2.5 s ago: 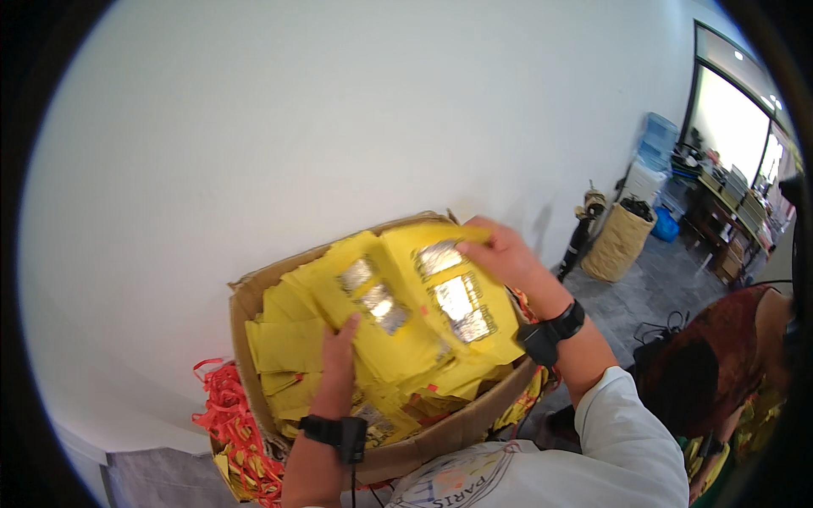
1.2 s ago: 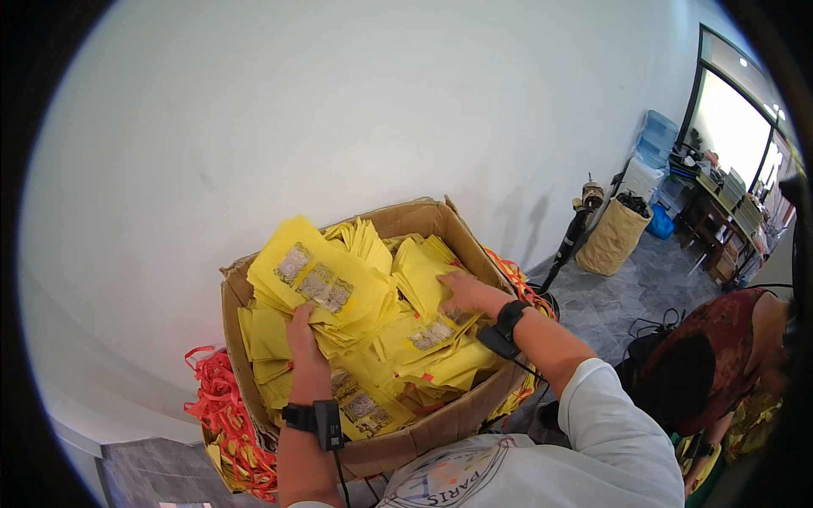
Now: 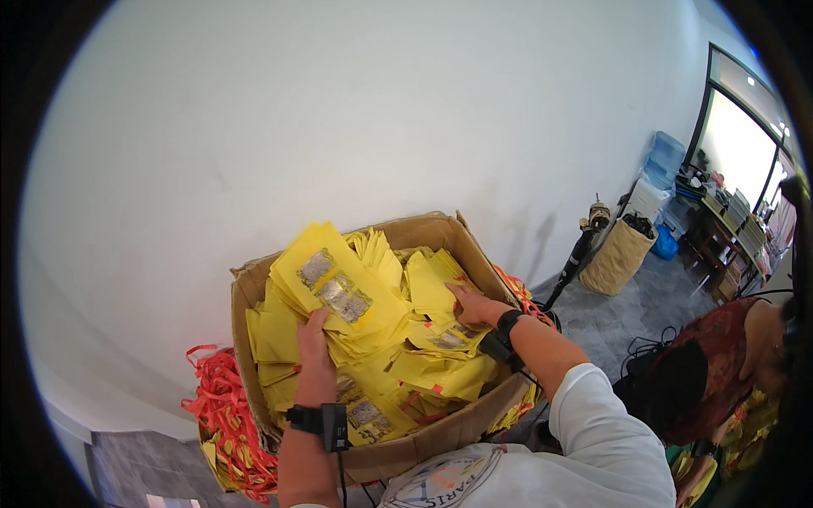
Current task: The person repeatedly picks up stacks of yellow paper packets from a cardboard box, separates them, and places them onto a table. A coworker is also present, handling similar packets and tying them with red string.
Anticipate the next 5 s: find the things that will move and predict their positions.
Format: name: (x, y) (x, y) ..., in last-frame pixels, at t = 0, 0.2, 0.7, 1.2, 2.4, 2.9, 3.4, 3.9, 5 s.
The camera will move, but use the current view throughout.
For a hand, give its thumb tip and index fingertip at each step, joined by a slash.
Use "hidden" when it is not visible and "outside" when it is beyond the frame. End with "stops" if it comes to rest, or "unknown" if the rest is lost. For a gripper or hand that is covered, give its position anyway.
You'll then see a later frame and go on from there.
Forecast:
stack of yellow paper packets: (339, 290) (335, 288) (329, 295) (338, 298) (307, 291) (297, 295) (360, 306) (376, 315) (392, 320)
folded yellow paper packet: (436, 282) (433, 281) (447, 265) hidden hidden hidden hidden hidden hidden
yellow packet with silver foil: (445, 338) (445, 338) (445, 338) (444, 345) (435, 347) (421, 348) hidden hidden hidden
left hand: (324, 308)/(317, 300) (321, 310)/(314, 301) (317, 313)/(304, 302) (324, 313)/(307, 301) (293, 311)/(275, 301) (283, 313)/(264, 306) (337, 319)/(329, 303) (342, 320)/(360, 312) (382, 328)/(370, 305)
right hand: (458, 318)/(447, 282) (459, 317)/(448, 282) (463, 234)/(459, 227) (450, 325)/(444, 314) (428, 323)/(427, 312) (431, 323)/(427, 312) (402, 309)/(401, 313) (369, 332)/(350, 299) (399, 320)/(395, 297)

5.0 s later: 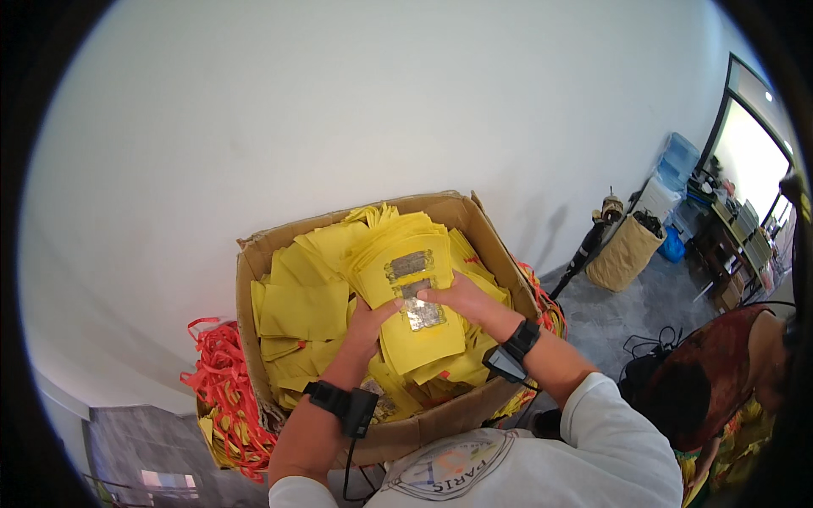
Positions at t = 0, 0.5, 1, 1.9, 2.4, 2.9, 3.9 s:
stack of yellow paper packets: (410, 292) (316, 259) (334, 251) (407, 284) (416, 286) (420, 283) (326, 255)
yellow packet with silver foil: hidden (445, 319) (456, 295) hidden hidden hidden hidden
left hand: (401, 300)/(387, 276) (312, 268)/(317, 257) (325, 269)/(327, 260) (363, 286)/(381, 281) (358, 284)/(383, 279) (385, 294)/(377, 281) (313, 271)/(319, 256)
right hand: (419, 292)/(414, 268) (464, 351)/(443, 317) (478, 304)/(471, 298) (469, 275)/(453, 249) (434, 294)/(429, 268) (443, 281)/(439, 261) (427, 335)/(419, 291)

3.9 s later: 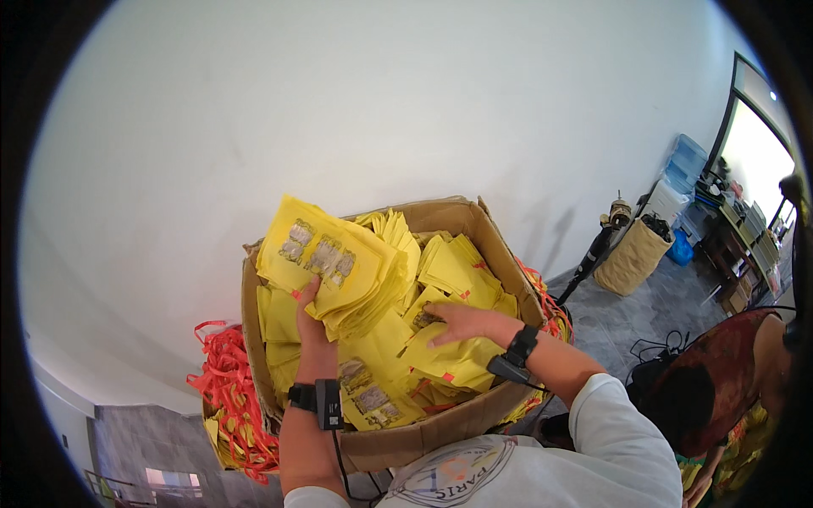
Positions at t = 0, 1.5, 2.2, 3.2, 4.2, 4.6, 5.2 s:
stack of yellow paper packets: (330, 263) (329, 277) (350, 268) (402, 305) (474, 284) (460, 286) (428, 299)
yellow packet with silver foil: (445, 337) (457, 318) (446, 340) hidden hidden hidden hidden
left hand: (316, 279)/(323, 264) (317, 301)/(327, 285) (333, 283)/(332, 272) (371, 300)/(366, 288) (438, 283)/(424, 259) (426, 294)/(412, 267) (401, 306)/(383, 279)
right hand: (430, 344)/(423, 300) (470, 304)/(465, 280) (462, 321)/(459, 305) (402, 301)/(368, 279) (456, 295)/(443, 263) (440, 284)/(430, 246) (427, 287)/(436, 275)

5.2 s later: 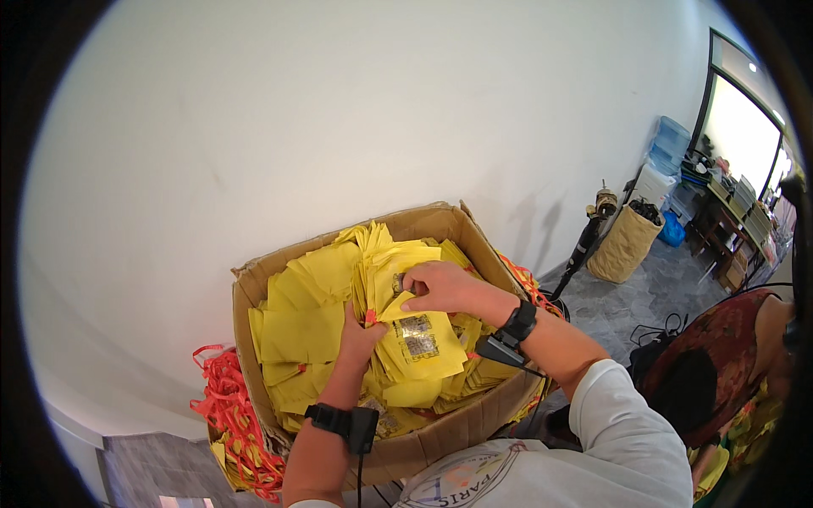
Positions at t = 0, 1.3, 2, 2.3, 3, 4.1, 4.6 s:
stack of yellow paper packets: (412, 315) (400, 297) (425, 299) (605, 398) (687, 504) outside outside
left hand: (386, 324)/(366, 298) (374, 313)/(364, 296) (373, 301)/(362, 280) (420, 324)/(431, 300) (406, 386)/(427, 352) (269, 395)/(276, 378) (288, 381)/(294, 366)
right hand: (408, 304)/(417, 291) (413, 299)/(421, 253) (439, 312)/(425, 301) (528, 371)/(518, 338) (671, 507)/(677, 494) outside (529, 408)/(529, 411)

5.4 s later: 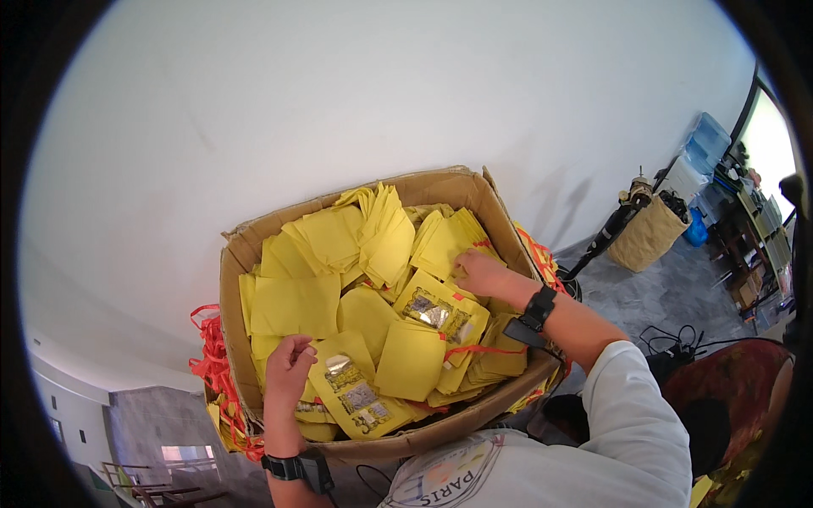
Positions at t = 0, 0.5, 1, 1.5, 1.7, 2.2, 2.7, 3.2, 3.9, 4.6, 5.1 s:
stack of yellow paper packets: (438, 311) (433, 308) (441, 305) (420, 299) (429, 302) (419, 310) (423, 312) (432, 300) (373, 289) (390, 320) (404, 342)
folded yellow paper packet: hidden hidden hidden hidden hidden hidden hidden (434, 396) (434, 396) (410, 421) (434, 412)
left hand: (311, 350)/(310, 339) (411, 346)/(396, 327) (421, 347)/(417, 310) (443, 360)/(455, 327) (448, 370)/(451, 346) (406, 329)/(412, 310) (403, 328)/(411, 306) (417, 328)/(408, 294) (355, 292)/(357, 285) (343, 327)/(346, 328) (328, 385)/(348, 373)
right hand: (454, 289)/(455, 267) (455, 310)/(457, 297) (460, 298)/(458, 283) (458, 295)/(440, 292) (462, 297)/(443, 287) (455, 291)/(437, 290) (451, 301)/(433, 292) (451, 292)/(441, 289) (446, 349)/(430, 324) (438, 417)/(410, 419) (420, 390)/(409, 378)

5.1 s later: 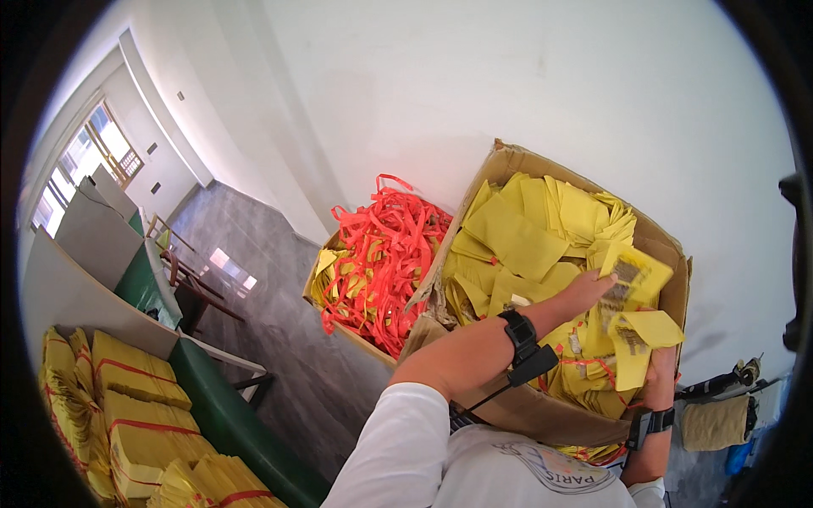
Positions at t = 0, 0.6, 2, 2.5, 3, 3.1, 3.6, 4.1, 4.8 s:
stack of yellow paper packets: (625, 295) (654, 272) (636, 254) (636, 261) (641, 262) (636, 239) (641, 248) (640, 275) (665, 279)
folded yellow paper packet: (642, 343) (666, 306) hidden hidden hidden hidden hidden hidden hidden
left hand: (614, 270)/(617, 277) (643, 264)/(642, 268) (631, 256)/(631, 250) (630, 255)/(630, 252) (639, 256)/(637, 249) (634, 246)/(631, 237) (636, 253)/(633, 227) (634, 278)/(636, 268) (658, 272)/(649, 250)
right hand: (654, 316)/(646, 307) (686, 282)/(676, 277) (656, 299)/(665, 297) (662, 295)/(665, 298) (664, 275)/(656, 279) (663, 278)/(658, 285) (635, 319)/(641, 319) (641, 313)/(640, 315) (687, 285)/(681, 274)

